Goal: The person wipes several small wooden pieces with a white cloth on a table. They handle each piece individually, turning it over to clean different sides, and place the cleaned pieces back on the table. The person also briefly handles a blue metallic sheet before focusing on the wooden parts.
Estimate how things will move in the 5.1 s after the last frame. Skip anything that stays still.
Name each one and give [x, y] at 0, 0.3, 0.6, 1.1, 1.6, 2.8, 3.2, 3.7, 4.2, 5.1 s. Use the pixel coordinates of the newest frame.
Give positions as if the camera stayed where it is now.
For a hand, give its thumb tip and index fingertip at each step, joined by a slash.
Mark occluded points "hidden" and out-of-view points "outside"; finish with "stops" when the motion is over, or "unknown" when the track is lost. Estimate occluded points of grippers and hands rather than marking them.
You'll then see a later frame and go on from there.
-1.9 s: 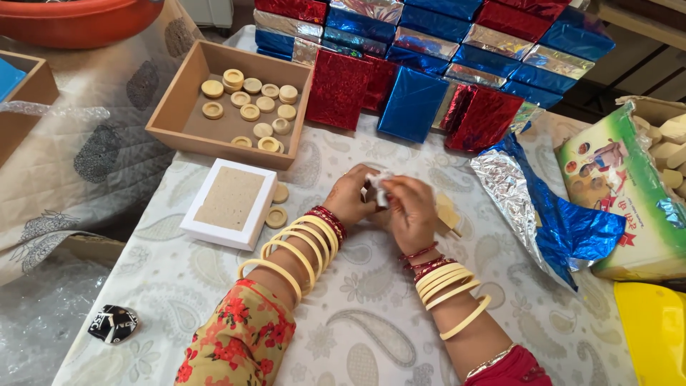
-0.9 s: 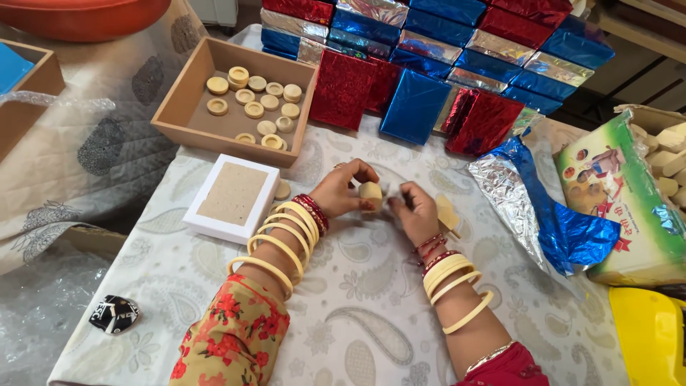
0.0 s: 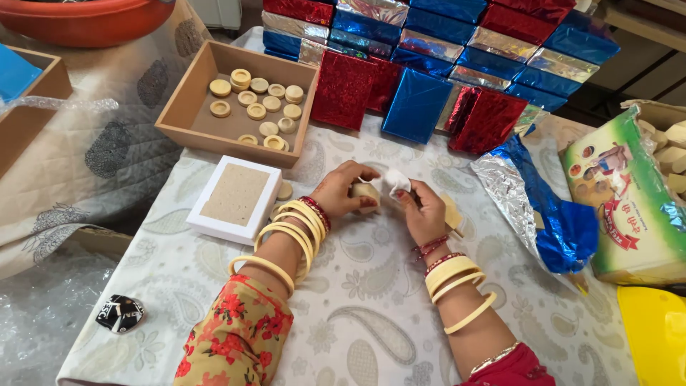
white cloth: [397, 181] [373, 193] [388, 191] [394, 189] [396, 194] hidden [379, 208] [370, 256] [382, 203] [389, 199]
wooden spinning top: [366, 194] [359, 190] [364, 191] [379, 191] [383, 185] [379, 182] [368, 190] [381, 206] [368, 195] [373, 185]
left hand: [372, 205]/[379, 180] [363, 200]/[375, 168] [367, 198]/[370, 179] [377, 181]/[382, 183] [374, 180]/[374, 164] [362, 165]/[379, 167] [384, 187]/[377, 188] [384, 186]/[393, 197] [374, 177]/[373, 188] [383, 179]/[379, 175]
right hand: [397, 194]/[399, 183] [384, 206]/[380, 193] [394, 201]/[393, 190] [395, 194]/[398, 189] [395, 194]/[389, 190] [384, 204]/[382, 203] [379, 209]/[379, 212] [382, 224]/[373, 234] [387, 213]/[389, 209] [385, 208]/[390, 204]

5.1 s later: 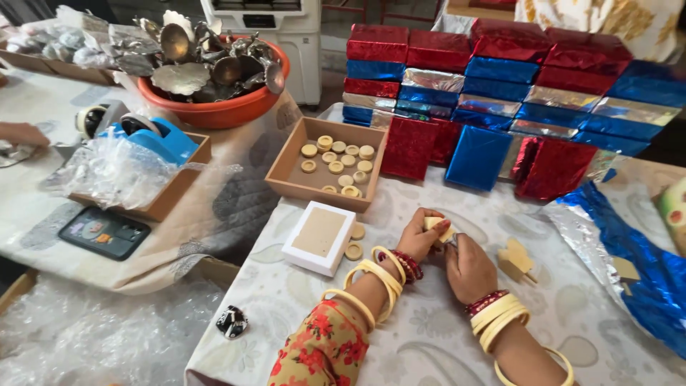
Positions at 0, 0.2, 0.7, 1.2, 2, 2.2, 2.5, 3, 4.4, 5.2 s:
white cloth: [453, 239] [448, 241] hidden hidden [432, 229] [422, 235] [447, 230] hidden [459, 236] [445, 236]
wooden spinning top: [437, 227] [439, 227] [441, 225] [436, 230] [425, 230] [422, 230] [418, 230] [453, 237] [439, 230] [431, 229]
left hand: [446, 221]/[442, 218] [448, 220]/[442, 217] [442, 219]/[445, 216] [440, 221]/[439, 216] [425, 224]/[436, 217] [410, 216]/[423, 214] [405, 211]/[418, 210] [466, 241]/[454, 219] [446, 227]/[440, 221] [422, 216]/[428, 225]
right hand: [449, 248]/[455, 244] [449, 244]/[447, 247] [450, 242]/[445, 244] [446, 247]/[451, 245] [433, 249]/[435, 223] [436, 256]/[424, 240] [449, 248]/[447, 225] [460, 246]/[443, 234] [448, 250]/[448, 221] [448, 246]/[455, 231]

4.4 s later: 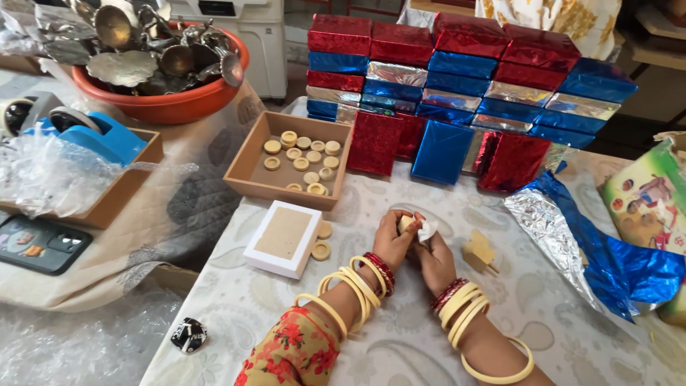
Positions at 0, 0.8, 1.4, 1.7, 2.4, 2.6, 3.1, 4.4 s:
white cloth: [427, 229] [413, 229] [416, 233] [418, 231] [412, 228] [409, 234] [495, 216] [430, 229]
wooden spinning top: [407, 224] [400, 223] [403, 226] [406, 225] [401, 215] [400, 225] [378, 209] [364, 203]
left hand: [415, 221]/[409, 215] [391, 211]/[398, 220] [409, 215]/[399, 215] [414, 218]/[409, 217] [408, 215]/[407, 208] [403, 217]/[404, 214] [380, 200]/[372, 193] [420, 251]/[416, 230]
right hand: [417, 244]/[416, 215] [416, 239]/[422, 224] [418, 243]/[418, 238] [419, 243]/[411, 244] [414, 236]/[417, 235] [412, 240]/[414, 238] [490, 221]/[497, 217] [444, 230]/[440, 212]

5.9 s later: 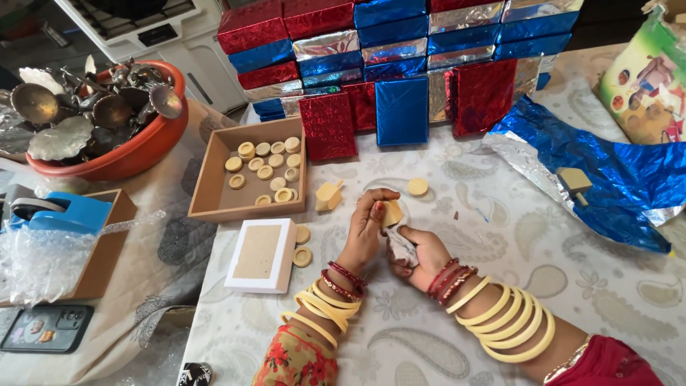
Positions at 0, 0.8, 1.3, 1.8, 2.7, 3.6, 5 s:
white cloth: [401, 247] [402, 259] [384, 230] [363, 228] [415, 203] [378, 225] [392, 226]
wooden spinning top: [390, 212] [388, 220] [375, 202] [373, 197] [395, 214] [374, 197] [378, 198]
left hand: [381, 202]/[394, 194] [378, 200]/[386, 193] [362, 188]/[380, 189] [358, 186]/[364, 175] [398, 221]/[393, 181] [373, 189]/[387, 186] [352, 183]/[374, 178]
right hand: [402, 227]/[392, 235] [402, 228]/[392, 227] [387, 226]/[388, 222] [383, 228]/[368, 205] [418, 191]/[416, 192] [391, 218]/[378, 190] [396, 208]/[387, 200]

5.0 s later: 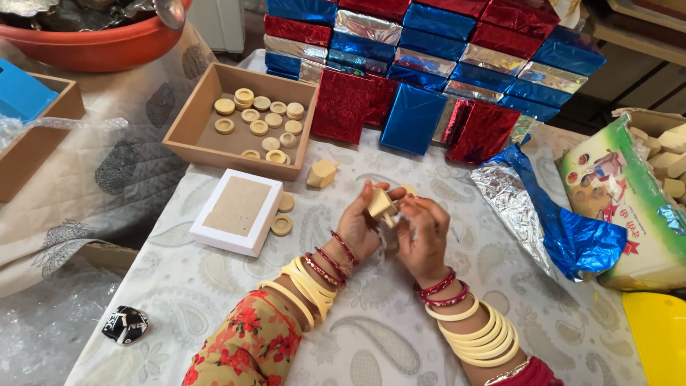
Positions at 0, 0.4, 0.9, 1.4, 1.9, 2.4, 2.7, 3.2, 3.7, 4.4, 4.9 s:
white cloth: [392, 236] [394, 221] [407, 204] [388, 202] [394, 247] [397, 225] [378, 205] [404, 212] [385, 209] [389, 206] [373, 205]
left hand: [362, 182]/[383, 185] [350, 185]/[364, 185] [355, 188]/[364, 189] [362, 192]/[363, 189] [396, 203]/[391, 188] [384, 192]/[371, 180] [388, 219]/[383, 184] [377, 227]/[375, 191] [378, 226]/[374, 193] [385, 222]/[376, 197] [371, 225]/[369, 199]
right hand: [400, 219]/[397, 209] [388, 223]/[393, 203] [415, 218]/[415, 207] [390, 220]/[395, 203] [394, 223]/[389, 212] [405, 214]/[402, 212] [392, 216]/[387, 196] [412, 217]/[399, 205] [405, 223]/[389, 205] [397, 221]/[392, 204] [383, 229]/[376, 196]

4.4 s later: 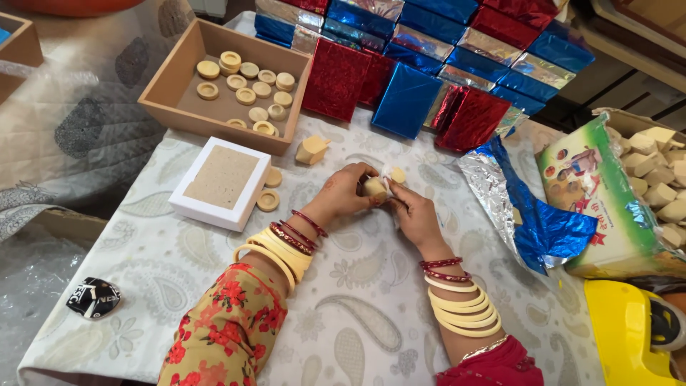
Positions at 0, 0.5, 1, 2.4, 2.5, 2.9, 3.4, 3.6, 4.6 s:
white cloth: [387, 184] [373, 181] [394, 199] [371, 187] [379, 197] [371, 184] [402, 204] [388, 191] hidden
wooden spinning top: [374, 188] [371, 186] [369, 183] [357, 183] [365, 182] [369, 189] [374, 197] [370, 185] [394, 193]
left hand: [383, 200]/[375, 174] [367, 202]/[367, 176] [378, 190]/[368, 169] [364, 197]/[370, 178] [369, 197]/[371, 176] [374, 204]/[373, 175] [377, 209]/[382, 184] [380, 195]/[380, 180] [390, 206]/[397, 179]
right hand: [393, 200]/[390, 182] [381, 207]/[377, 173] [399, 196]/[396, 183] [395, 205]/[374, 185] [397, 208]/[379, 192] [393, 211]/[379, 177] [406, 211]/[399, 194] [397, 205]/[395, 180] [412, 189]/[423, 170]

